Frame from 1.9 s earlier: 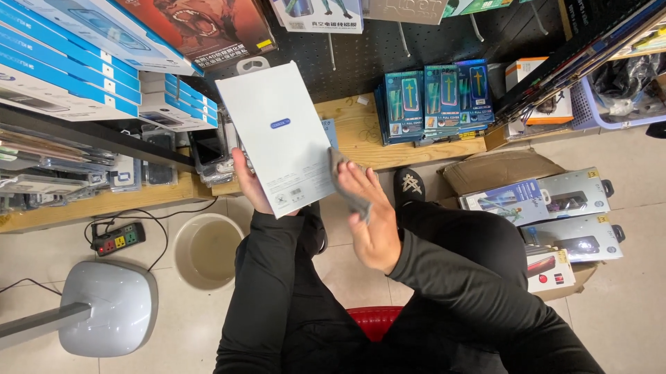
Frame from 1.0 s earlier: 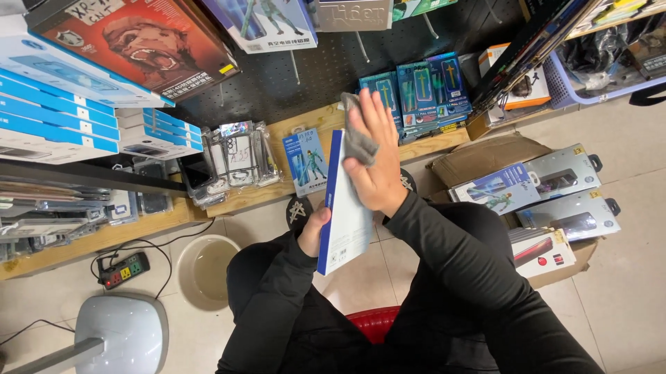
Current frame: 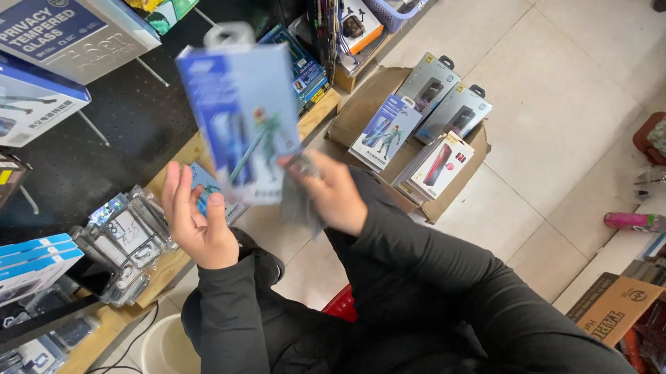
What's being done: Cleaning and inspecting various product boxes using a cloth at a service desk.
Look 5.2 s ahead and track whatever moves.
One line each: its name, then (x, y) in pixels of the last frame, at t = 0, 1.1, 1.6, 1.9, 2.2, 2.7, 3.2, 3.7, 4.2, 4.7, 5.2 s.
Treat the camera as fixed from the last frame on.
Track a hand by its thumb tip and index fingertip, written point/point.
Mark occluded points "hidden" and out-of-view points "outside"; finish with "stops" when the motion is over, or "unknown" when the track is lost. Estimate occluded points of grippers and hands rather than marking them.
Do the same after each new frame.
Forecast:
gray cleaning cloth: (299, 193) (394, 166) (396, 168) (363, 123) (173, 196) (196, 228) (215, 141) (219, 123) (208, 139) (187, 161) (124, 228)
blue and white screen protector box: (241, 123) (393, 125) (390, 128) stops
blue screen protector box marked 13 PRO 14: (208, 191) (208, 191) (208, 191) (208, 191) (208, 191) (208, 191) (196, 193) (216, 183) (197, 169) (207, 219) (237, 236)
left hand: (218, 190)/(187, 169) (288, 221)/(278, 199) (286, 220)/(277, 197) (264, 206)/(254, 195) (164, 225)/(105, 197) (148, 218)/(163, 219) (226, 194)/(198, 207) (252, 196)/(209, 199) (237, 212)/(148, 197) (145, 231)/(167, 209) (175, 238)/(195, 205)
right hand: (289, 168)/(281, 164) (397, 141)/(392, 146) (393, 149)/(393, 155) (369, 109)/(366, 121) (182, 169)/(180, 180) (177, 196)/(181, 205) (209, 105)/(223, 110) (214, 99)/(236, 107) (159, 149)/(177, 134) (176, 174)/(183, 152) (157, 272)/(96, 218)

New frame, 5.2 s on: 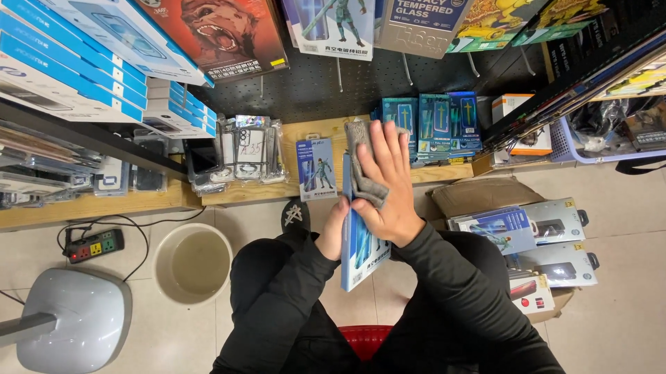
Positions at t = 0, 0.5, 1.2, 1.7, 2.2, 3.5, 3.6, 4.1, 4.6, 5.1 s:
gray cleaning cloth: (364, 164) (305, 242) (387, 160) (372, 200) (386, 166) (338, 205) (330, 227) (348, 202) (395, 169) (341, 222)
blue screen protector box marked 13 PRO 14: (364, 221) (285, 171) (362, 226) (341, 192) (356, 222) (340, 201) (326, 189) (349, 204) (348, 211) (331, 195)
left hand: (341, 190)/(369, 178) (281, 178)/(309, 163) (343, 209)/(379, 186) (329, 196)/(338, 150) (348, 225)/(368, 183) (323, 185)/(348, 170) (323, 184)/(347, 171) (329, 181)/(356, 176) (338, 190)/(344, 163) (324, 177)/(318, 152)
right hand: (351, 209)/(356, 144) (296, 296)/(277, 256) (378, 191)/(382, 142) (382, 232)/(361, 171) (378, 195)/(385, 143) (323, 262)/(302, 215) (314, 284)/(292, 240) (328, 244)/(316, 199) (415, 165)/(397, 130) (351, 256)/(325, 213)

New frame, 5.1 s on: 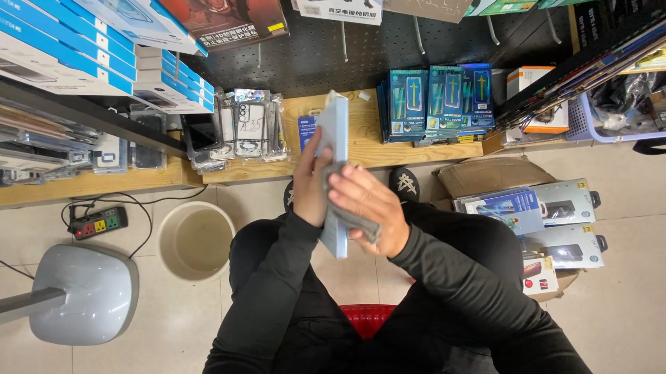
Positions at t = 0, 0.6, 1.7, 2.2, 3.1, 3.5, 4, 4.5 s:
gray cleaning cloth: (346, 204) (361, 191) (394, 149) (327, 241) (380, 155) (337, 189) (388, 130) (342, 187)
blue screen protector box marked 13 PRO 14: (335, 175) (347, 179) (362, 201) (308, 159) (358, 192) (331, 170) (362, 200) (285, 148)
left hand: (327, 155)/(321, 128) (340, 153)/(333, 132) (370, 170)/(349, 138) (290, 135)/(284, 122) (353, 165)/(372, 158) (288, 159)/(323, 133) (339, 191)/(358, 159) (264, 118)/(300, 96)
right hand: (356, 239)/(329, 194) (371, 230)/(343, 177) (398, 178)/(383, 131) (339, 289)/(310, 245) (370, 194)/(363, 136) (313, 240)/(303, 192) (373, 161)/(380, 108) (340, 239)/(317, 185)

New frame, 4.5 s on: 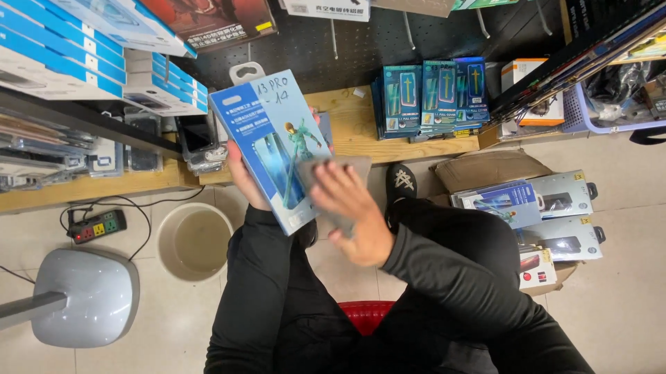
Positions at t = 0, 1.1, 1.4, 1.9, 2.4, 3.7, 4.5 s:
gray cleaning cloth: (333, 189) (410, 137) (360, 200) (405, 147) (358, 201) (391, 149) (408, 126)
blue screen protector box marked 13 PRO 14: (275, 152) (338, 176) (304, 149) (359, 200) (302, 148) (332, 161) (369, 175)
left hand: (251, 123)/(288, 100) (305, 142)/(325, 137) (272, 142)/(274, 124) (325, 161)/(329, 136) (268, 147)/(266, 126) (294, 158)/(280, 134) (355, 175)/(347, 156)
right hand: (332, 241)/(308, 187) (439, 141)/(413, 101) (383, 245)/(340, 191) (428, 187)/(398, 131) (383, 225)/(342, 179) (397, 152)/(371, 107) (426, 118)/(406, 81)

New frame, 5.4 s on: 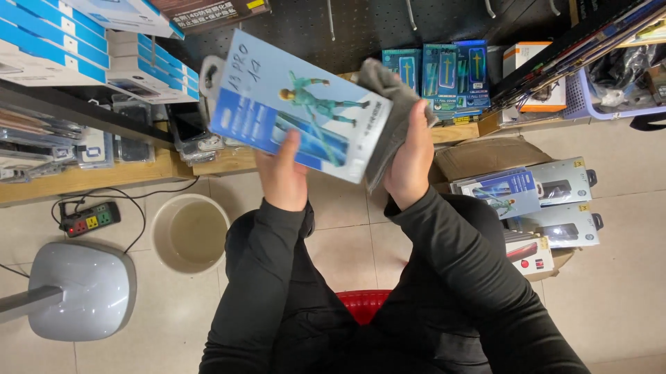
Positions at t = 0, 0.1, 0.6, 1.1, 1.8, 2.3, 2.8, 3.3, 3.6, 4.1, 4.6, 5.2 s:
gray cleaning cloth: (393, 116) (415, 93) (353, 145) (400, 120) (409, 143) (320, 178) (398, 93) (338, 155) (386, 114) (300, 213) (330, 156) (390, 121)
blue screen protector box marked 13 PRO 14: (299, 108) (321, 114) (245, 104) (297, 118) (317, 110) (328, 161) (354, 189) (339, 172) (349, 189) (304, 151) (307, 163) (327, 165)
left hand: (291, 140)/(277, 129) (339, 151)/(324, 126) (280, 142)/(273, 125) (341, 145)/(330, 114) (323, 140)/(297, 108) (275, 149)/(313, 118) (332, 181)/(351, 150) (292, 158)/(327, 121) (316, 173)/(352, 143) (250, 140)/(290, 101) (256, 147)/(298, 112) (288, 155)/(323, 111)
right hand: (418, 88)/(386, 64) (444, 74)/(424, 54) (348, 157)/(347, 116) (407, 119)/(393, 80) (377, 134)/(374, 115) (301, 241)/(277, 196) (415, 108)/(404, 59) (318, 213)/(301, 153) (370, 155)/(379, 89) (296, 286)/(260, 243) (318, 196)/(310, 148) (420, 106)/(396, 79)

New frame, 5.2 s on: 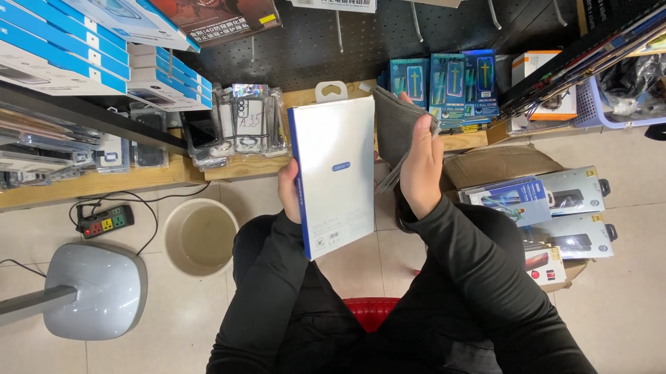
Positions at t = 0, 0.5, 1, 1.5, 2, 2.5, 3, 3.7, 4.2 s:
gray cleaning cloth: (398, 133) (398, 167) (404, 189) (410, 175) (379, 223) (428, 146) (419, 166) (414, 160) (421, 145)
blue screen protector box marked 13 PRO 14: (335, 175) (356, 194) (364, 180) (366, 186) (366, 169) (364, 184) (365, 197) (367, 193) (359, 184)
left hand: (298, 164)/(332, 124) (367, 223)/(374, 144) (373, 240)/(372, 152) (370, 253)/(372, 161) (375, 223)/(371, 149) (373, 244)/(371, 159) (371, 255)/(372, 169) (373, 251)/(370, 166) (366, 256)/(362, 166)
right hand: (426, 119)/(404, 93) (426, 189)/(383, 155) (436, 221)/(386, 195) (441, 192)/(392, 172) (404, 296)/(357, 248) (485, 170)/(430, 101) (483, 186)/(410, 130) (469, 181)/(409, 125) (476, 126)/(454, 134)

